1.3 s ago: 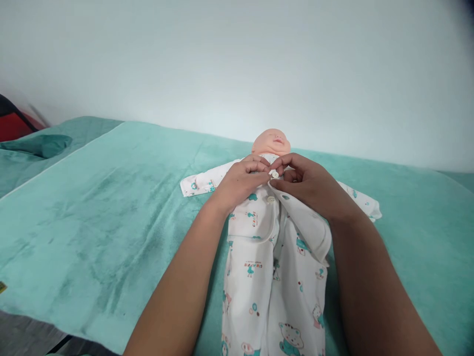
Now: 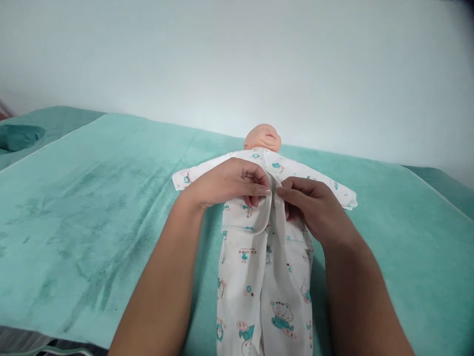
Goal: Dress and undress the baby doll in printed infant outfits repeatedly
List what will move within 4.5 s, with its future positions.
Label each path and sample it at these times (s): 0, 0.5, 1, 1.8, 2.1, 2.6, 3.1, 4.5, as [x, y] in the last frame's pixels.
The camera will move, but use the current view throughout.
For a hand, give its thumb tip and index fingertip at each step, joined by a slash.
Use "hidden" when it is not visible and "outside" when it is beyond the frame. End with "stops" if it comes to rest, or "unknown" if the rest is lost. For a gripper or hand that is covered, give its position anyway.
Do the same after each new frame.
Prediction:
white printed baby shirt: [270, 186] [269, 189] [269, 188] [268, 188] [267, 189] [265, 186] [264, 185] [308, 227]
white printed baby pants: [264, 299] [264, 299] [264, 299] [264, 299] [264, 299] [264, 299] [264, 299] [287, 323]
left hand: [270, 193]/[267, 196] [273, 195]/[271, 195] [272, 194]/[266, 193] [269, 196]/[267, 187] [243, 168]/[247, 164] [206, 181]/[208, 163] [170, 178]/[175, 163] outside
right hand: [275, 191]/[286, 208] [272, 185]/[275, 209] [272, 192]/[272, 202] [267, 194]/[276, 200] [294, 176]/[295, 173] [307, 184]/[306, 174] [341, 195]/[341, 191] outside

